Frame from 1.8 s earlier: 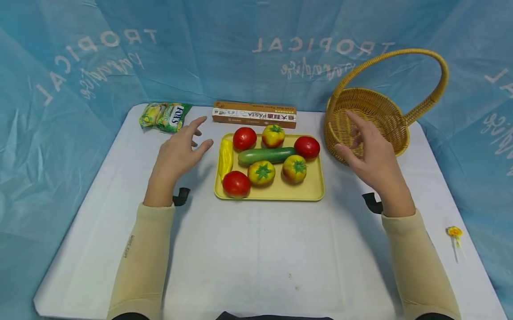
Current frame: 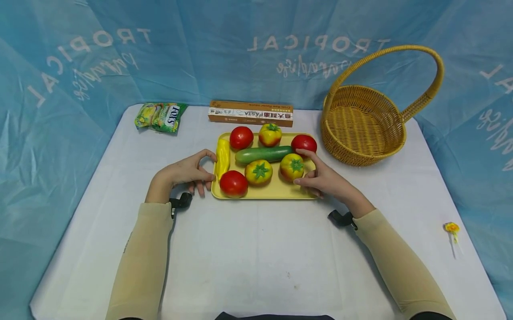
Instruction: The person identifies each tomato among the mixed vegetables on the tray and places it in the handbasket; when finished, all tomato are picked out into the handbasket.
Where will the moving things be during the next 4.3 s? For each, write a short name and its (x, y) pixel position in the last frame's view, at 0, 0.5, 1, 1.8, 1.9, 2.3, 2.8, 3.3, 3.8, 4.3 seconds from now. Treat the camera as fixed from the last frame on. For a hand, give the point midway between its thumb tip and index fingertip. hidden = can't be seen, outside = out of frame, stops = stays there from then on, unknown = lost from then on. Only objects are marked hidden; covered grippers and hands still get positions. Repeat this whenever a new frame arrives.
yellow-red tomato with green calyx: (292, 168) (292, 168) (292, 167) (293, 167) (294, 166) (306, 155) (341, 132) (360, 116) (362, 117) (351, 129)
right hand: (290, 166) (289, 166) (287, 165) (289, 166) (290, 165) (303, 154) (338, 132) (357, 115) stops

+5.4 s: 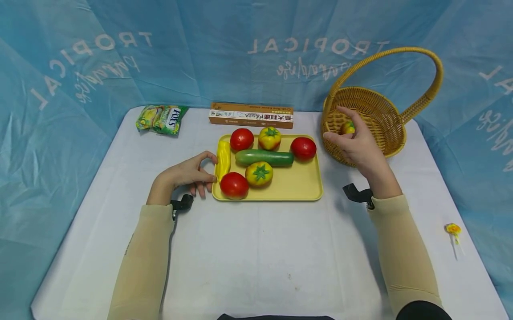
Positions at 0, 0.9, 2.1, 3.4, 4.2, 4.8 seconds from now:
red tomato: (303, 148) (303, 148) (303, 149) (358, 117) (382, 120) (374, 128)
right hand: (325, 121) (298, 144) (298, 148) (354, 118) (376, 118) (378, 118)

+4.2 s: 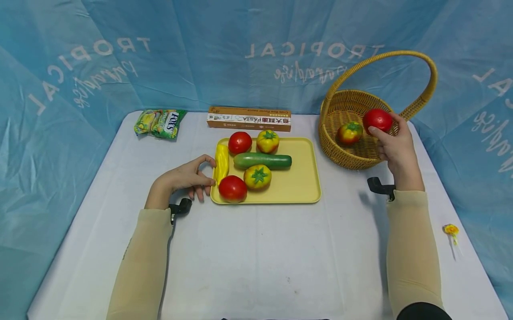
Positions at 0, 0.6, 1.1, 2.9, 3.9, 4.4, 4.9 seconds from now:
right hand: (372, 120) (374, 121) (370, 115) (257, 169) (255, 174) stops

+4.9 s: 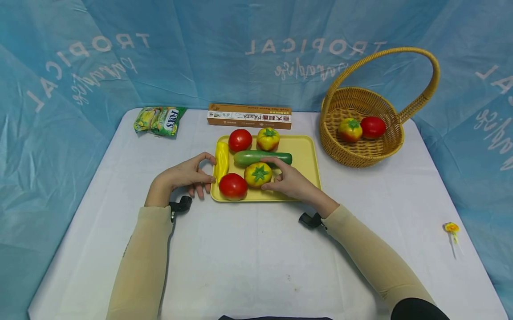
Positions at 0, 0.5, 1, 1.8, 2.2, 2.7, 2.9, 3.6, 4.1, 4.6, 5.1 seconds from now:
yellow-red tomato with green calyx: (258, 174) (259, 174) (278, 153) (348, 114) (350, 119) (352, 125) stops
right hand: (256, 173) (256, 173) (278, 151) (345, 116) (348, 119) (346, 121) (346, 121) (331, 117) (291, 122) (270, 129) (265, 134)

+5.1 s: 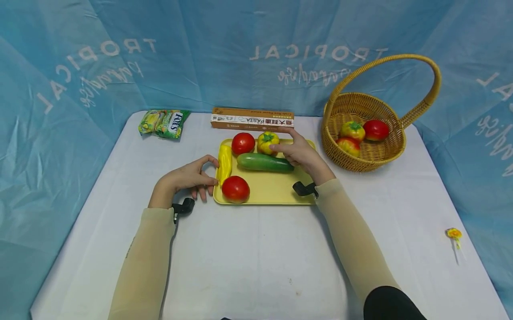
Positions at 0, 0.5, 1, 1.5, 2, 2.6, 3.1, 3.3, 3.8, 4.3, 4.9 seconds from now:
yellow-red pepper-like tomato: (269, 143) (269, 143) (268, 142) (269, 143) (268, 143) (265, 147) (268, 141) (272, 136) (303, 127) (344, 117) (351, 121)
right hand: (268, 137) (265, 139) (264, 139) (264, 141) (264, 141) (262, 143) (266, 139) (271, 133) (304, 123) (344, 116) (351, 119)

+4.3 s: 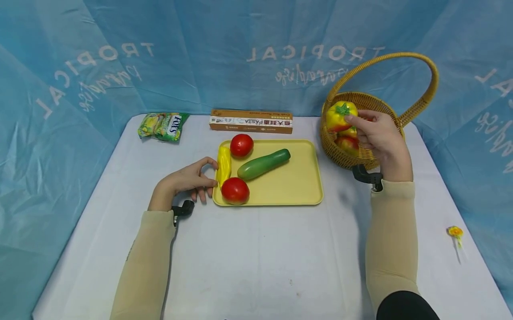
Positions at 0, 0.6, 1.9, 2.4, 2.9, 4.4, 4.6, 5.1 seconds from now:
right hand: (341, 115) (349, 118) (346, 110) (314, 107) (270, 114) (237, 138) stops

